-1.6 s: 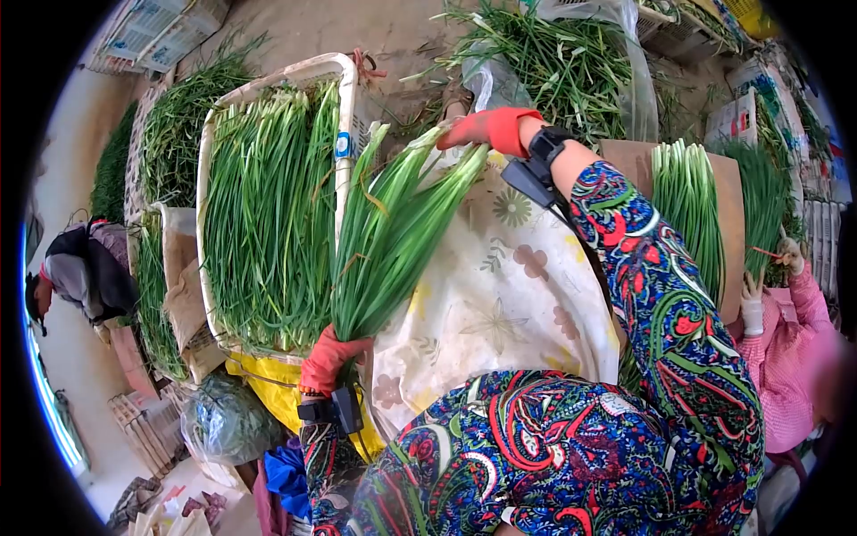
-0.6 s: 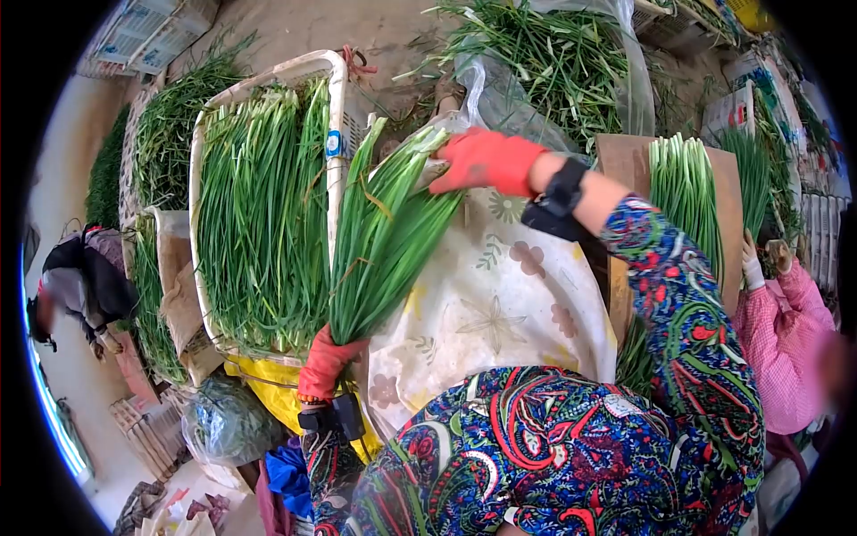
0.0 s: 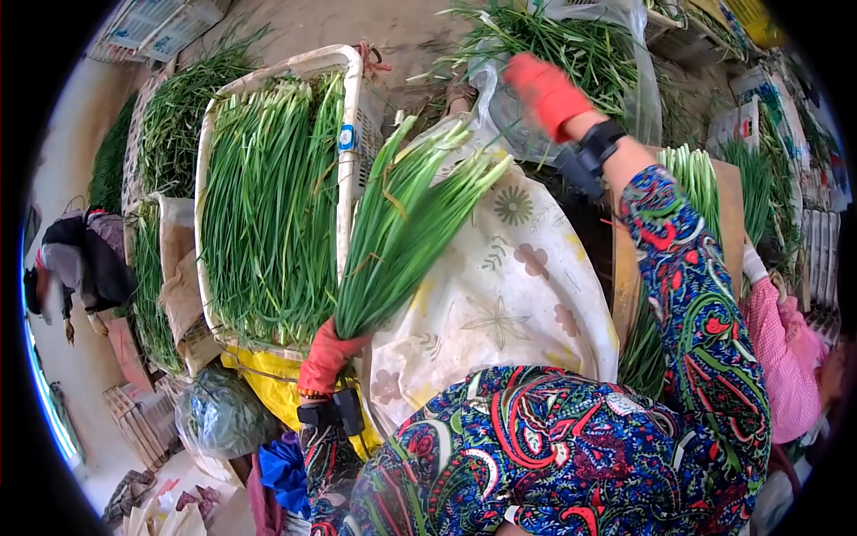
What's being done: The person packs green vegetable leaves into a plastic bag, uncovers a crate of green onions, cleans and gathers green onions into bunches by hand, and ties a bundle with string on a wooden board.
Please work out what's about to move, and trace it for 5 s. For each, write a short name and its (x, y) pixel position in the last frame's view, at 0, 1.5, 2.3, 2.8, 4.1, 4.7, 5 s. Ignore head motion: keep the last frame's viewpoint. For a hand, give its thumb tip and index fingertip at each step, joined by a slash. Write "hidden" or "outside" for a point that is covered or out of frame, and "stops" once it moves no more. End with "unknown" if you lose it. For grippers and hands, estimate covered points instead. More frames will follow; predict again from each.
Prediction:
handful of green onions: (402, 230) (398, 246) (409, 233) (396, 241) (391, 252) (402, 240) (408, 237)
right hand: (522, 85)/(515, 73) (401, 164)/(403, 190) (576, 33)/(564, 31) (440, 178)/(443, 193) (419, 181)/(415, 222) (441, 201)/(421, 198) (431, 140)/(425, 152)

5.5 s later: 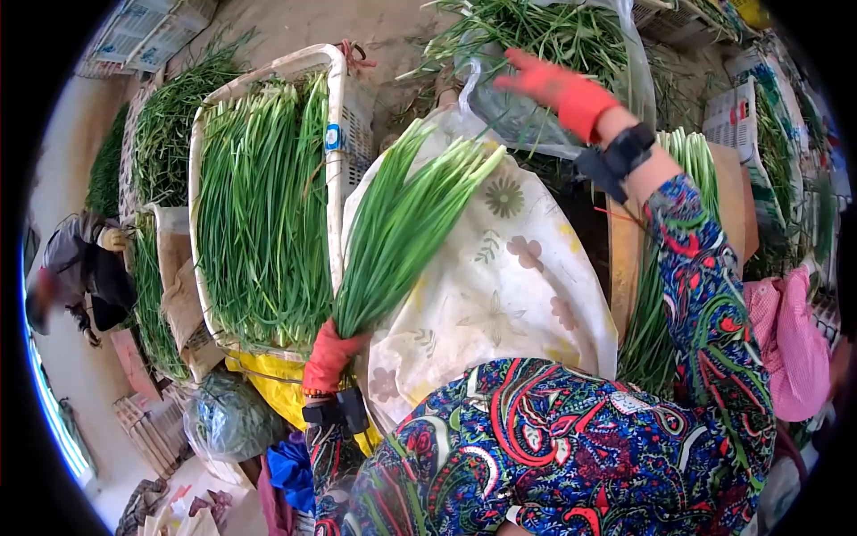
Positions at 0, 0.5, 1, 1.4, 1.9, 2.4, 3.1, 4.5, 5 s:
handful of green onions: (402, 228) (397, 228) (389, 238) (446, 236) (443, 258) (429, 283) (436, 298) (427, 289) (399, 301)
left hand: (369, 333)/(359, 314) (368, 333)/(360, 315) (318, 340)/(324, 276) (379, 359)/(410, 324) (352, 211)/(355, 178) (415, 334)/(413, 279) (431, 354)/(418, 303) (389, 334)/(393, 301) (355, 328)/(398, 308)
right hand: (511, 86)/(506, 58) (536, 105)/(525, 132) (466, 159)/(434, 159) (485, 145)/(438, 141) (479, 131)/(427, 145) (507, 92)/(478, 99) (492, 51)/(480, 46) (509, 20)/(503, 7) (406, 255)/(382, 221)

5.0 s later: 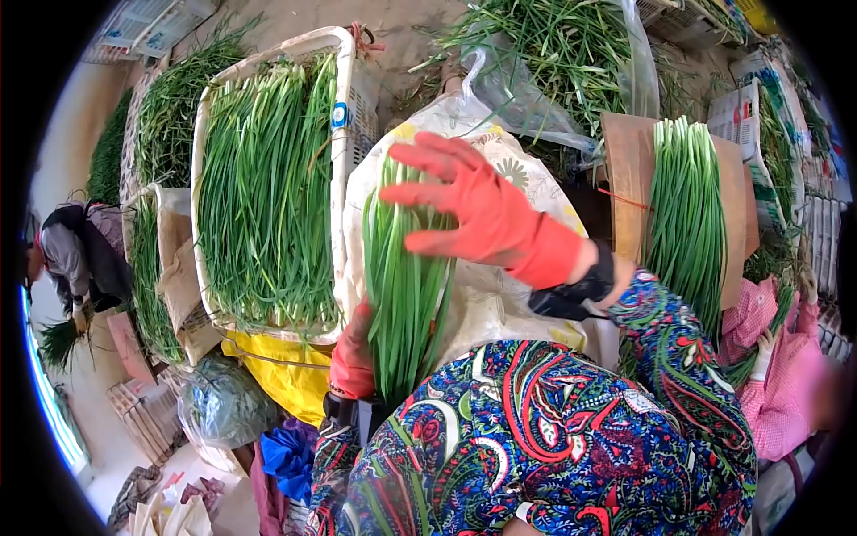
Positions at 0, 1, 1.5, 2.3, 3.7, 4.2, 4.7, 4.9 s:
handful of green onions: (406, 281) (415, 253) (439, 249) (508, 53) (406, 266) (627, 294) (691, 260) (739, 237)
left hand: (358, 307)/(404, 289) (421, 313)/(391, 253) (427, 277)/(407, 222) (278, 258)/(386, 206) (374, 398)/(401, 368) (471, 240)/(479, 250) (548, 67)/(553, 82) (417, 3)/(409, 7)
right hand: (417, 230)/(393, 191) (463, 120)/(410, 117) (440, 130)/(404, 121) (437, 91)/(411, 80) (398, 293)/(347, 302) (608, 293)/(592, 250) (698, 277)/(716, 236) (745, 277)/(767, 246)

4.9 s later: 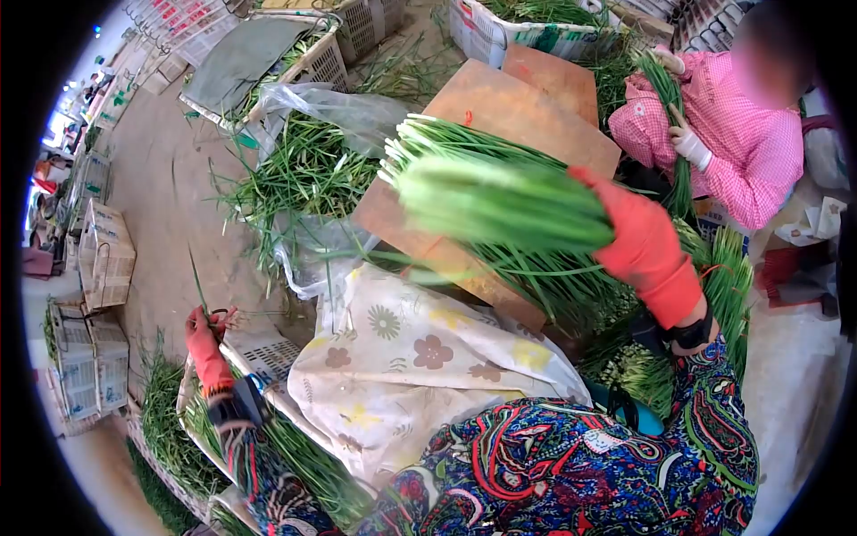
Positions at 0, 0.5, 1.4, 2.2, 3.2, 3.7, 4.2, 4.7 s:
handful of green onions: (536, 212) (510, 118) (538, 122) hidden hidden hidden hidden hidden
large bundle of trimmed green onions: (516, 228) (516, 228) (516, 228) (533, 189) (524, 199) (526, 204) (542, 215) (533, 213)
red string: (469, 121) (469, 121) (469, 121) (469, 121) (496, 116) (506, 120) (496, 145) (491, 149)
left hand: (205, 310)/(207, 305) (358, 208)/(325, 159) (215, 108)/(226, 93) (450, 224)/(496, 144) (479, 181)/(500, 151) (475, 182)/(497, 148) (476, 224)/(494, 164) (441, 275)/(455, 266)
right hand: (589, 229)/(578, 171) (546, 154)/(549, 105) (603, 185)/(606, 125) (518, 190)/(518, 144) (495, 125)/(495, 135) (495, 135)/(499, 137) (496, 151)/(495, 149) (494, 147)/(491, 147)

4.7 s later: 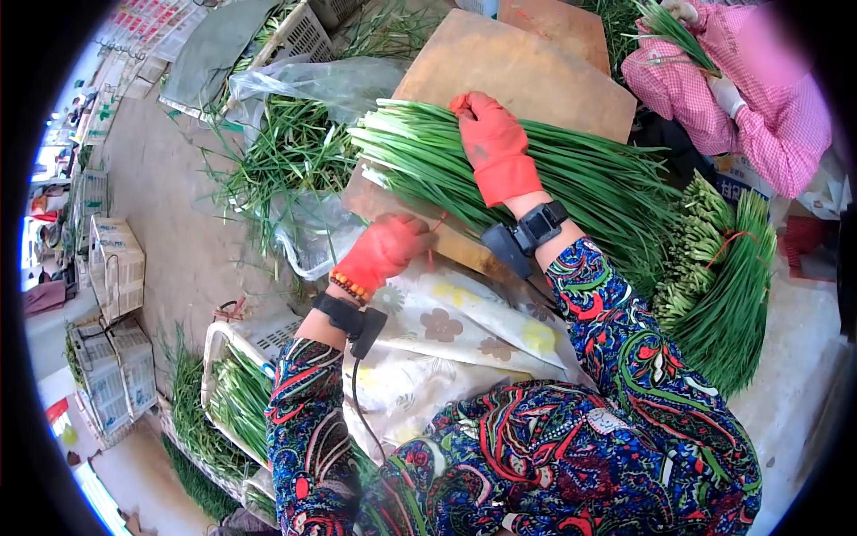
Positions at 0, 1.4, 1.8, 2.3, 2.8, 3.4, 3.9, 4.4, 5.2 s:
large bundle of trimmed green onions: (516, 177) (510, 172) (519, 165) (520, 164) (510, 165) (485, 172) (499, 137) (518, 171) (613, 127)
red string: (458, 113) (454, 147) (466, 116) (467, 119) hidden hidden (439, 130) (452, 155) (438, 158)
left hand: (423, 249)/(436, 239) (454, 177)/(457, 165) (460, 127)/(451, 130) (464, 123)/(454, 125) (459, 136)/(452, 127) (459, 161)/(450, 159) (455, 168)/(459, 158) (485, 147)/(470, 102) (486, 95)/(483, 84)
right hand: (465, 108)/(462, 109) (456, 113)/(448, 111) (468, 110)/(455, 114) (470, 118)/(457, 117) (473, 124)/(457, 116) (461, 133)/(449, 135) (463, 153)/(436, 174) (448, 218)/(439, 220) (514, 186)/(500, 179)

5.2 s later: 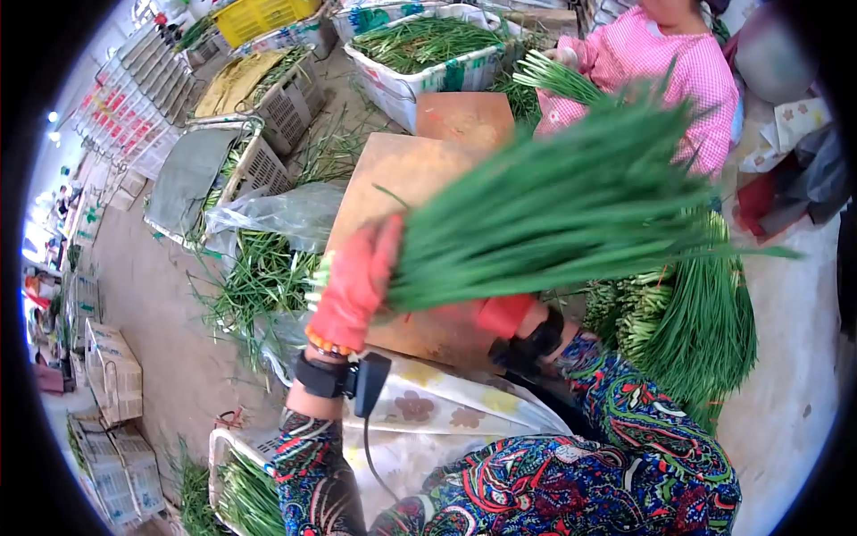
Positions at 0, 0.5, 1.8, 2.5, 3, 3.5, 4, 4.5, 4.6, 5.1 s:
large bundle of trimmed green onions: (509, 221) (297, 152) (398, 219) (403, 225) (426, 218) (458, 235) (664, 205) (747, 407) (730, 417) (693, 440)
red string: (383, 278) (371, 282) hidden (376, 277) (418, 274) (423, 299) (665, 199) (750, 397) (732, 414) (714, 399)
left hand: (395, 228)/(398, 214) (289, 225)/(297, 207) (388, 284)/(355, 254) (375, 272)/(346, 240) (383, 275)/(360, 222) (426, 267)/(413, 243) (491, 209)/(460, 147) (259, 254)/(265, 237) (259, 242)/(265, 228) (221, 190)/(224, 176)
right hand: (432, 297)/(424, 292) (376, 264)/(369, 256) (339, 250)/(355, 277) (382, 299)/(397, 314) (448, 284)/(447, 314) (450, 268)/(431, 265) (716, 213)/(702, 182) (759, 411)/(753, 398) (741, 430)/(733, 413) (685, 435)/(675, 421)

